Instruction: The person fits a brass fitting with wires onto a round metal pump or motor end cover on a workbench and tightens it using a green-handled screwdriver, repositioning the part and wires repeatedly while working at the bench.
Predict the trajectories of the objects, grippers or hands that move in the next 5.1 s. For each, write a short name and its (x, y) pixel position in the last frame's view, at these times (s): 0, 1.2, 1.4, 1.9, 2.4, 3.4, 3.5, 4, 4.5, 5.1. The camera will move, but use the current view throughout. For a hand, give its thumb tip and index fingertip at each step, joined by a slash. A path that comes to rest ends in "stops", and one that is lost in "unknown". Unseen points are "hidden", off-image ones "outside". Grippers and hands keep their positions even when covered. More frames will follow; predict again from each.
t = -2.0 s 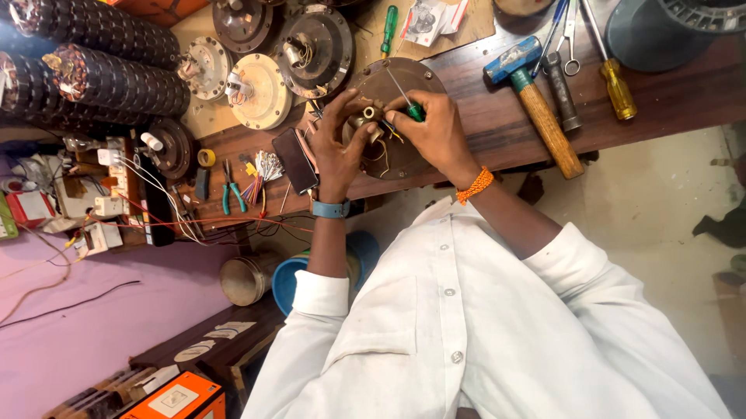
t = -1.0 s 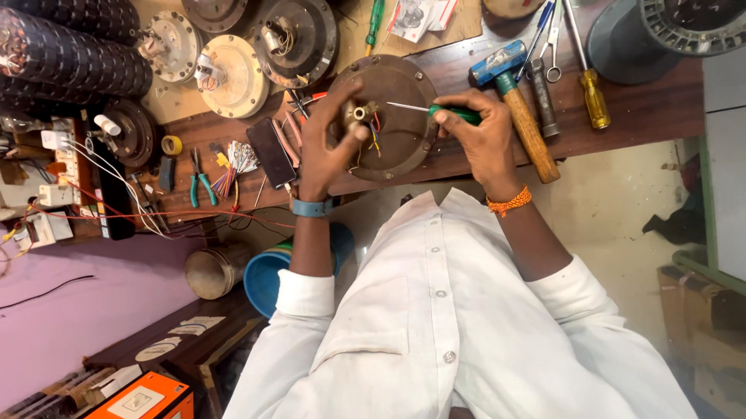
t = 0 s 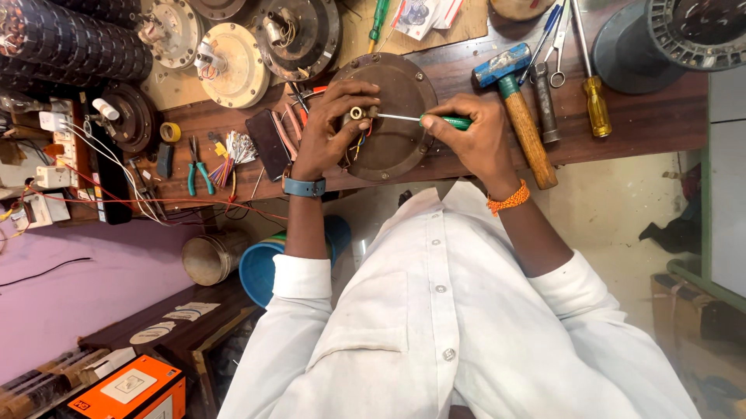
green-handled screwdriver: (427, 120) (436, 120) (427, 115) (409, 106) (484, 82) (445, 89) (436, 97) (427, 102) stops
left hand: (370, 127)/(375, 103) (375, 119)/(376, 95) (376, 116)/(370, 93) (369, 116)/(370, 92) (394, 124)/(371, 93) (387, 138)/(375, 100) (384, 133)/(374, 101) (375, 130)/(372, 102) stops
right hand: (425, 120)/(430, 116) (424, 124)/(422, 107) (399, 114)/(405, 109) (389, 109)/(394, 107) (459, 55)/(466, 45) (458, 80)/(477, 54) (440, 89)/(471, 54) (430, 96)/(456, 85) (427, 106)/(456, 82) (424, 103)/(447, 73)

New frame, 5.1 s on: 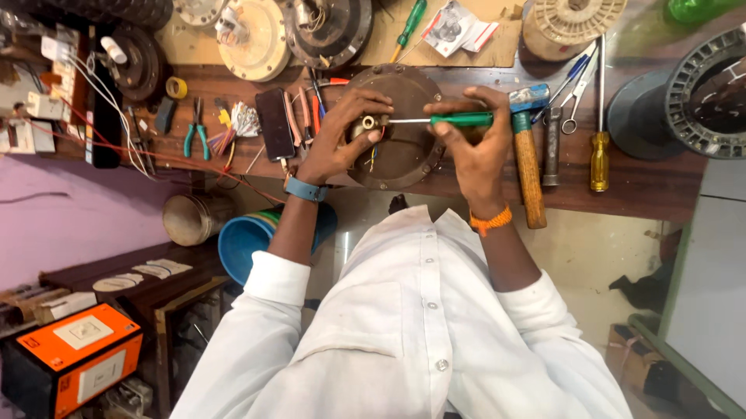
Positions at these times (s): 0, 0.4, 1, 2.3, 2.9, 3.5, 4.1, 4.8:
green-handled screwdriver: (441, 120) (443, 118) (444, 117) (442, 118) (443, 124) (443, 109) (448, 105) (465, 169)
brass fitting with wires: (369, 125) (371, 125) (371, 126) (371, 124) (372, 123) (371, 122) (375, 121) (389, 120)
left hand: (382, 138)/(387, 112) (383, 136)/(389, 113) (383, 137)/(390, 114) (385, 136)/(395, 110) (384, 134)/(394, 112) (383, 136)/(392, 108) (371, 133)/(382, 115) (356, 164)/(343, 150)
right hand: (436, 125)/(466, 101) (439, 118)/(467, 90) (436, 121)/(473, 79) (443, 117)/(468, 103) (445, 122)/(467, 115) (437, 109)/(468, 83) (444, 98)/(475, 72) (448, 162)/(439, 149)

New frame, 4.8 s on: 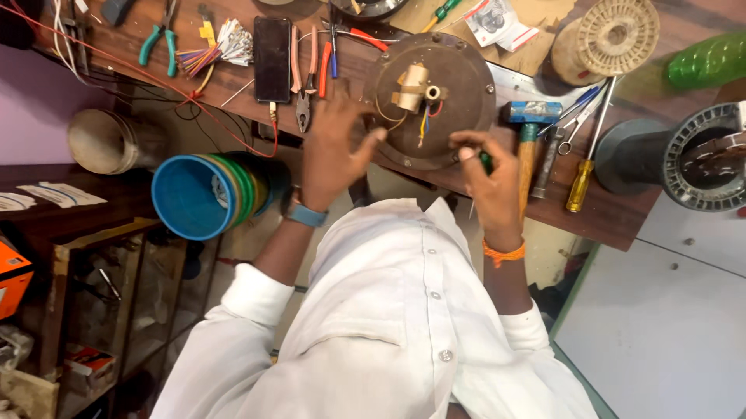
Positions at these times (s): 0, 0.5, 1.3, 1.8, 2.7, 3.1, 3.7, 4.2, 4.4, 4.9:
green-handled screwdriver: (483, 165) (473, 155) (451, 173) (463, 163) (472, 161) (478, 157) (482, 147) (489, 160) (488, 155) (506, 138)
left hand: (378, 132)/(367, 113) (381, 142)/(381, 133) (400, 106)/(414, 102) (372, 101)/(385, 111) (439, 121)/(440, 112) (443, 128)/(450, 113) (435, 126)/(446, 118) (434, 130)/(451, 120) (435, 129)/(455, 120) (451, 128)/(454, 119)
right hand: (467, 154)/(462, 138) (446, 138)/(450, 119) (450, 132)/(438, 117) (445, 128)/(435, 124) (453, 131)/(459, 127) (464, 123)/(468, 119) (461, 121)/(473, 117) (467, 124)/(498, 119) (467, 116)/(489, 112) (468, 125)/(471, 113)

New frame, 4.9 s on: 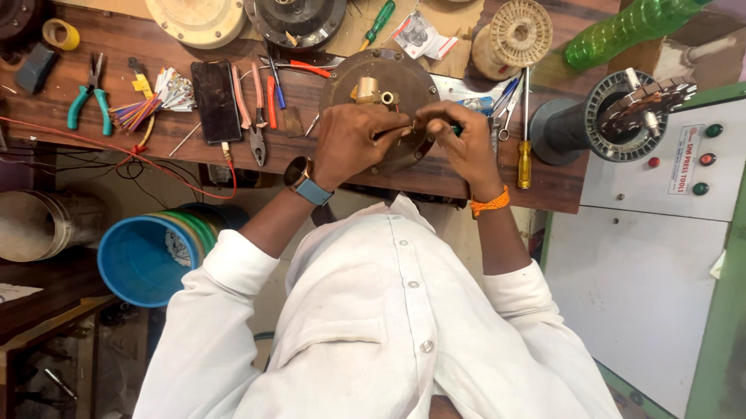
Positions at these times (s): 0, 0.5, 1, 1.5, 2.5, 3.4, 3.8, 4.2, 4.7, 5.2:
green-handled screwdriver: (456, 132) (448, 127) (439, 151) (430, 172) (416, 163) hidden hidden hidden hidden (450, 126)
brass fitting with wires: (382, 98) (383, 99) (382, 96) (384, 98) (379, 83) (392, 59) (393, 56) (392, 58) (386, 68) (381, 90)
left hand: (406, 131)/(407, 121) (402, 131)/(406, 121) (403, 130)/(404, 119) (393, 136)/(408, 127) (394, 118)/(405, 111) (413, 101)/(417, 95) (419, 95)/(415, 81) (417, 100)/(421, 85) (407, 98)/(406, 87) (395, 117)/(399, 105)
right hand: (420, 126)/(420, 115) (418, 112)/(418, 110) (411, 132)/(418, 123) (417, 133)/(415, 139) (417, 100)/(413, 102) (404, 78)/(397, 83) (419, 63)/(424, 61) (430, 74)/(429, 81) (421, 99)/(419, 88) (421, 114)/(413, 107)

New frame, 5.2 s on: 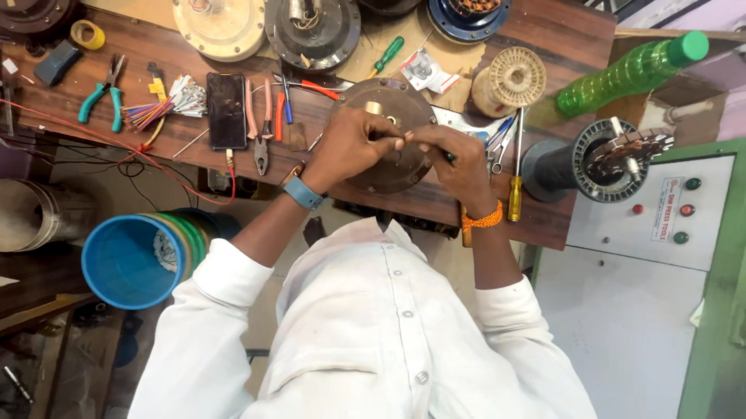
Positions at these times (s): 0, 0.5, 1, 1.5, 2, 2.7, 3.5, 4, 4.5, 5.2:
green-handled screwdriver: (449, 157) (447, 159) (445, 160) (435, 167) (483, 176) (436, 168) (421, 146) stops
brass fitting with wires: (386, 118) (388, 117) (386, 118) (387, 119) (389, 124) (368, 126) stops
left hand: (397, 144)/(402, 133) (398, 142)/(400, 133) (399, 142)/(399, 130) (402, 150)/(405, 135) (407, 146)/(397, 99) (376, 136)/(370, 117) (377, 136)/(376, 115) (374, 140)/(379, 116) stops
right hand: (422, 144)/(415, 136) (409, 146)/(414, 139) (412, 148)/(413, 137) (417, 144)/(422, 146) (489, 138)/(481, 125) (414, 149)/(419, 149) (396, 134)/(398, 126) (391, 146)/(388, 142) stops

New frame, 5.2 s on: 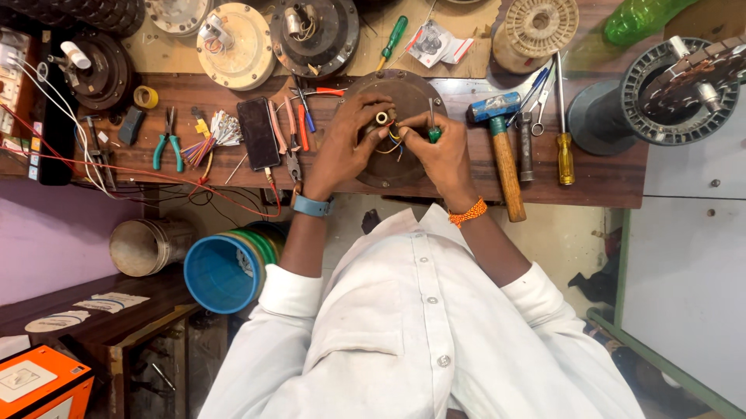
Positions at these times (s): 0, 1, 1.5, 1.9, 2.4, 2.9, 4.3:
green-handled screwdriver: (432, 128) (461, 124) (436, 141) (431, 138) (434, 137) (437, 133) (430, 148)
left hand: (386, 131)/(389, 109) (395, 150)/(393, 110) (388, 153)/(389, 113) (381, 151)/(390, 117) (383, 154)/(392, 118) (384, 152)/(396, 117) (392, 131)/(390, 106)
right hand: (403, 131)/(400, 130) (466, 137)/(475, 111) (437, 141)/(435, 137) (436, 133)/(431, 139) (436, 131)/(437, 150) (430, 136)/(448, 128) (423, 152)/(430, 140)

